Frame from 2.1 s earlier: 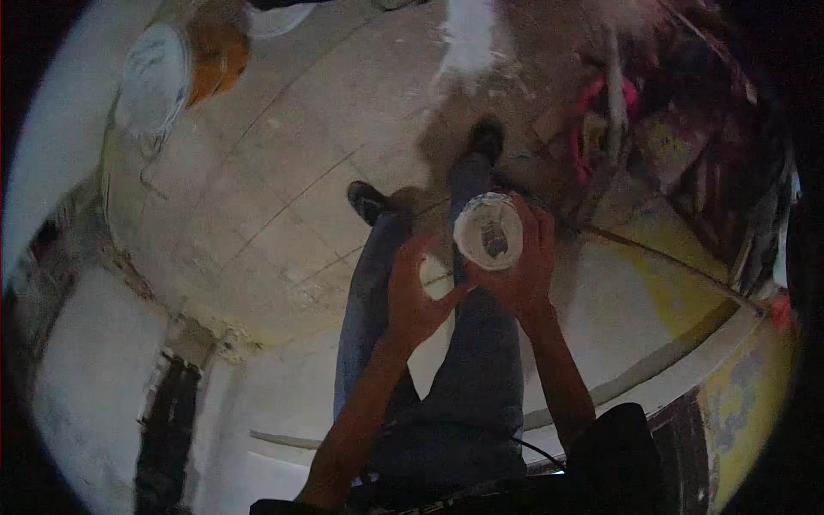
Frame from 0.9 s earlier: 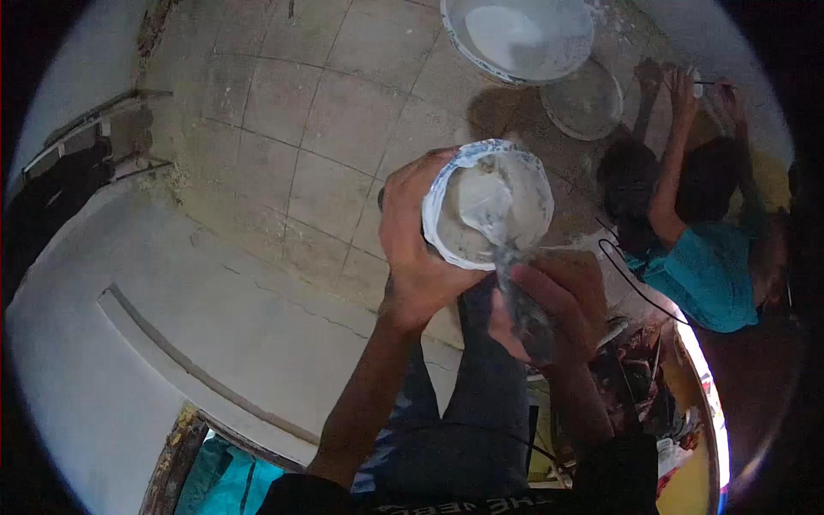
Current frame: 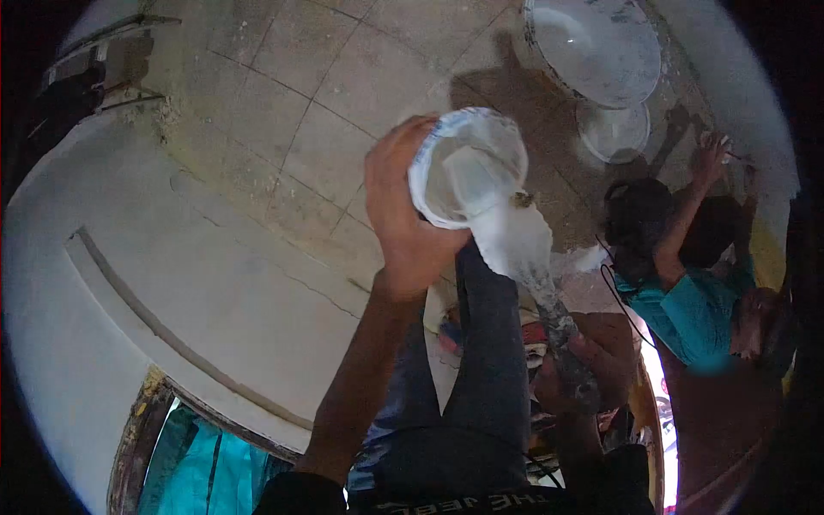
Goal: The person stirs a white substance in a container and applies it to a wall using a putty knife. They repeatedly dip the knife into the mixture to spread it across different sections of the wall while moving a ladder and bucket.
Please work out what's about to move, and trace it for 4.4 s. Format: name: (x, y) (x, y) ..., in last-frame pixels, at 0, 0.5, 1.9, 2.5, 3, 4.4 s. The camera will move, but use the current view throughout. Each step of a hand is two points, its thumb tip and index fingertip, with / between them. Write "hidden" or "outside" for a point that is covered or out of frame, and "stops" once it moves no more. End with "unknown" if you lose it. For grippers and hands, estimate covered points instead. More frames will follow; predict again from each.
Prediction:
small white paint container: (467, 169) (348, 182) (218, 208) (216, 211) (222, 215) outside
paint-covered brush: (528, 264) (431, 230) (245, 153) (243, 180) (260, 156) outside
left hand: (498, 199)/(431, 124) (386, 192)/(307, 159) (231, 206)/(198, 200) (231, 213)/(193, 207) (244, 224)/(204, 208) (530, 6)/outside
right hand: (542, 353)/(574, 332) (484, 295)/(493, 266) (261, 160)/(261, 186) (256, 191)/(260, 216) (268, 183)/(286, 204) (645, 73)/(642, 78)

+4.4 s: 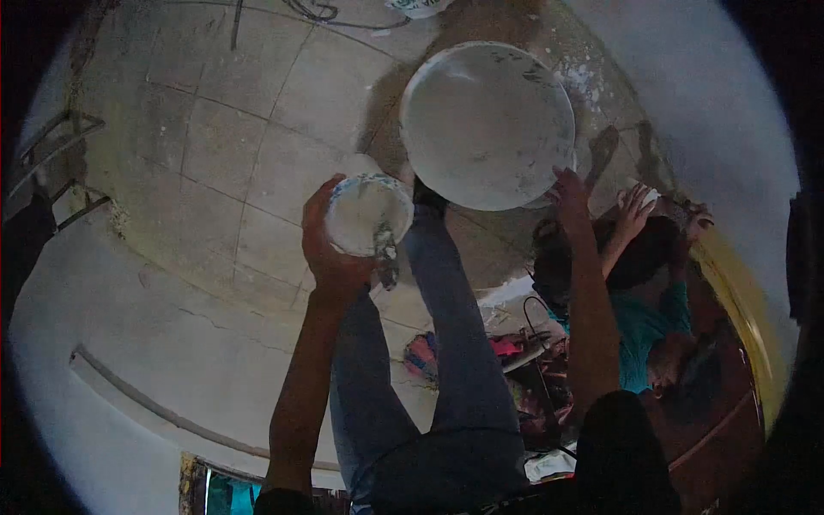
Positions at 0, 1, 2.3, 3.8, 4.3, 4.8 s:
small white paint container: (368, 216) (269, 278) (203, 319) (202, 336) (148, 313) (123, 361)
paint-covered brush: (384, 245) (280, 282) (220, 327) (229, 352) (152, 329) (128, 385)
large orange and white paint bucket: (488, 126) (312, 193) (207, 428) hidden hidden hidden
left hand: (396, 229)/(335, 180) (296, 287)/(243, 262) (242, 325)/(163, 309) (252, 345)/(145, 319) (193, 318)/(94, 305) (173, 355)/(73, 357)
right hand: (553, 167)/(552, 162) (395, 364)/(407, 314) unknown

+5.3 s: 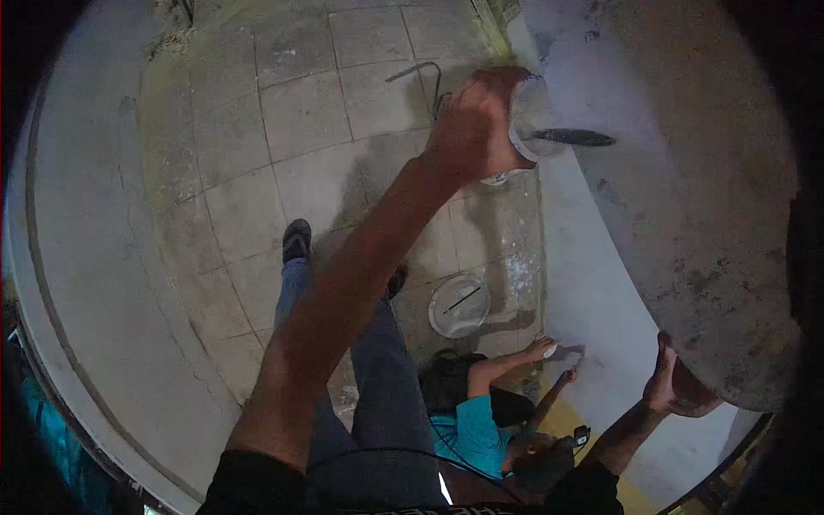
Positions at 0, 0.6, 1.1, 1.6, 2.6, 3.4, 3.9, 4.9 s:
small white paint container: (530, 120) (442, 177) (362, 181) (344, 166) (489, 236) (695, 261) (707, 167) hidden
paint-covered brush: (552, 135) (451, 199) (366, 193) (319, 162) (421, 178) (698, 270) (707, 157) hidden
large orange and white paint bucket: (676, 187) (590, 174) (484, 252) (478, 269) hidden hidden hidden hidden
left hand: (538, 152)/(532, 73) (451, 208)/(434, 144) (384, 200)/(350, 154) (373, 175)/(328, 159) (535, 301)/(490, 133) (700, 257)/(697, 215) (708, 180)/(706, 154) unknown
right hand: (676, 339)/(723, 331) (647, 298)/(659, 278) (521, 303)/(515, 297) (489, 316)/(485, 314) unknown

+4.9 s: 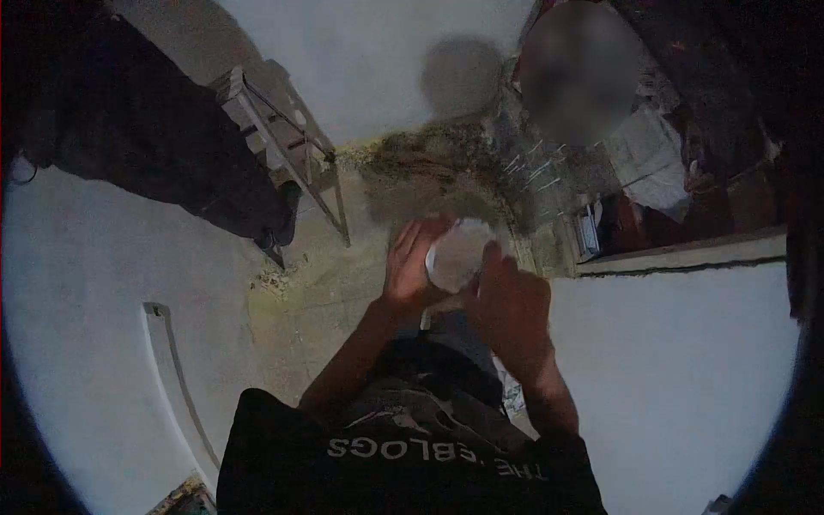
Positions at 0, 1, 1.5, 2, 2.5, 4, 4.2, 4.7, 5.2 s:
small white paint container: (460, 256) (404, 52) (365, 21) (364, 21) (367, 27) stops
paint-covered brush: (475, 274) (443, 60) (414, 32) (430, 32) (428, 7) (420, 62) outside (420, 40) (432, 11)
left hand: (467, 273)/(450, 216) (422, 64)/(386, 43) (375, 29)/(353, 12) (379, 27)/(352, 13) (383, 32)/(355, 21) stops
right hand: (479, 276)/(497, 261) (474, 71)/(479, 66) (421, 42)/(427, 46) (436, 39)/(436, 44) (431, 19)/(432, 24) (423, 67)/(422, 69) (425, 6)/(423, 12) (423, 37)/(424, 43) (435, 19)/(435, 27)

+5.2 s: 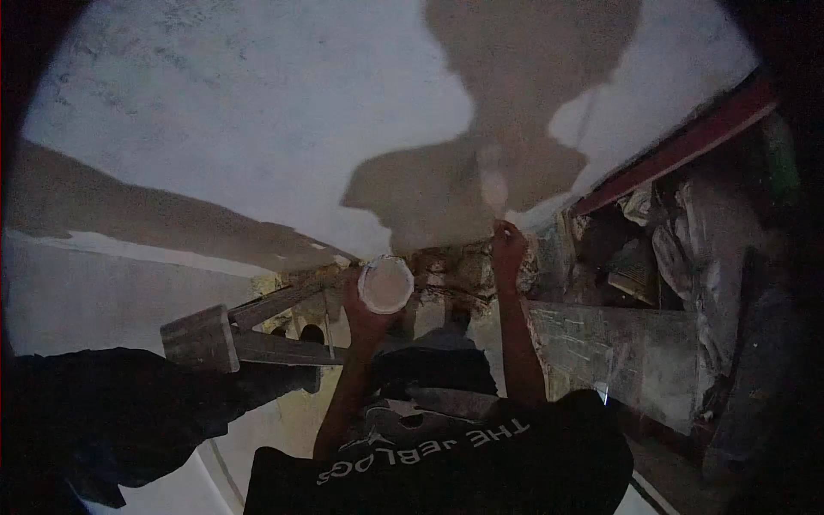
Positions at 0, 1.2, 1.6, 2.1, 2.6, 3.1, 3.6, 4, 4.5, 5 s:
small white paint container: (385, 285) (383, 297) (373, 291) (382, 267) (387, 270) (392, 278) (355, 288) (371, 260) (426, 231) (461, 225)
paint-covered brush: (494, 192) (479, 219) (464, 194) (510, 175) (469, 222) (519, 85) (496, 161) (485, 186) (599, 259) (514, 303)
left hand: (406, 298)/(368, 267) (404, 313)/(369, 279) (392, 310)/(355, 272) (404, 284)/(365, 241) (405, 292)/(371, 249) (408, 300)/(379, 255) (376, 303)/(343, 261) (387, 284)/(360, 239) (439, 261)/(413, 181) (479, 252)/(446, 193)
right hand: (498, 219)/(495, 225) (482, 234)/(479, 234) (477, 223)/(474, 218) (524, 235)/(508, 228) (476, 240)/(471, 250) (532, 173)/(512, 167) (502, 195)/(495, 197) (489, 213)/(481, 215) (604, 349)/(618, 326) (560, 377)/(566, 344)

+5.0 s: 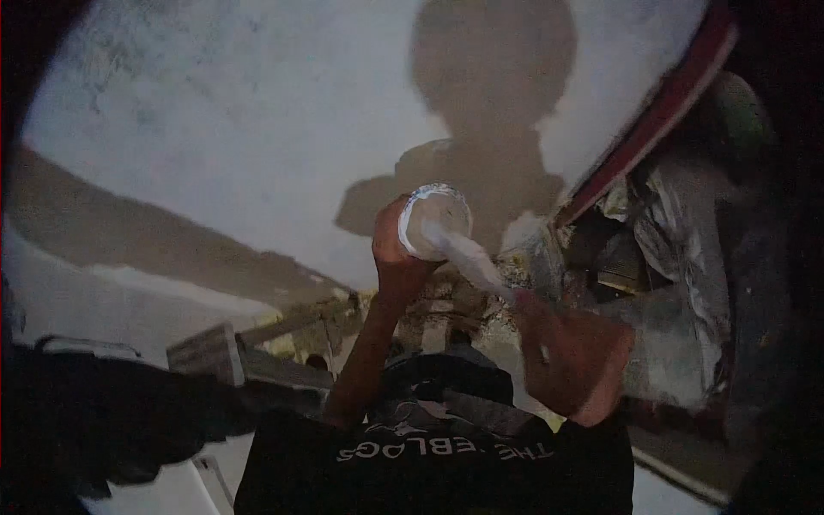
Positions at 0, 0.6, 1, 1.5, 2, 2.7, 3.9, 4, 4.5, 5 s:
small white paint container: (434, 223) (448, 238) (453, 254) (445, 261) (457, 245) (463, 285) (462, 288) (463, 287) (460, 296) (453, 294)
paint-covered brush: (476, 267) (462, 238) (506, 275) (491, 286) (505, 191) (483, 211) (524, 177) (512, 185) (505, 185) (518, 193)
left hand: (454, 246)/(417, 196) (454, 240)/(415, 216) (480, 268)/(430, 235) (468, 273)/(424, 241) (479, 253)/(439, 236) (480, 289)/(449, 277) (479, 291)/(449, 283) (480, 289)/(449, 282) (477, 299)/(445, 287) (471, 296)/(437, 288)
right hand: (532, 329)/(529, 295) (478, 280)/(458, 228) (556, 291)/(547, 275) (524, 313)/(520, 312) (512, 212)/(514, 208) (494, 224)/(493, 228) (526, 197)/(525, 200) (516, 203)/(517, 205) (516, 198)/(514, 200) (530, 208)/(530, 214)

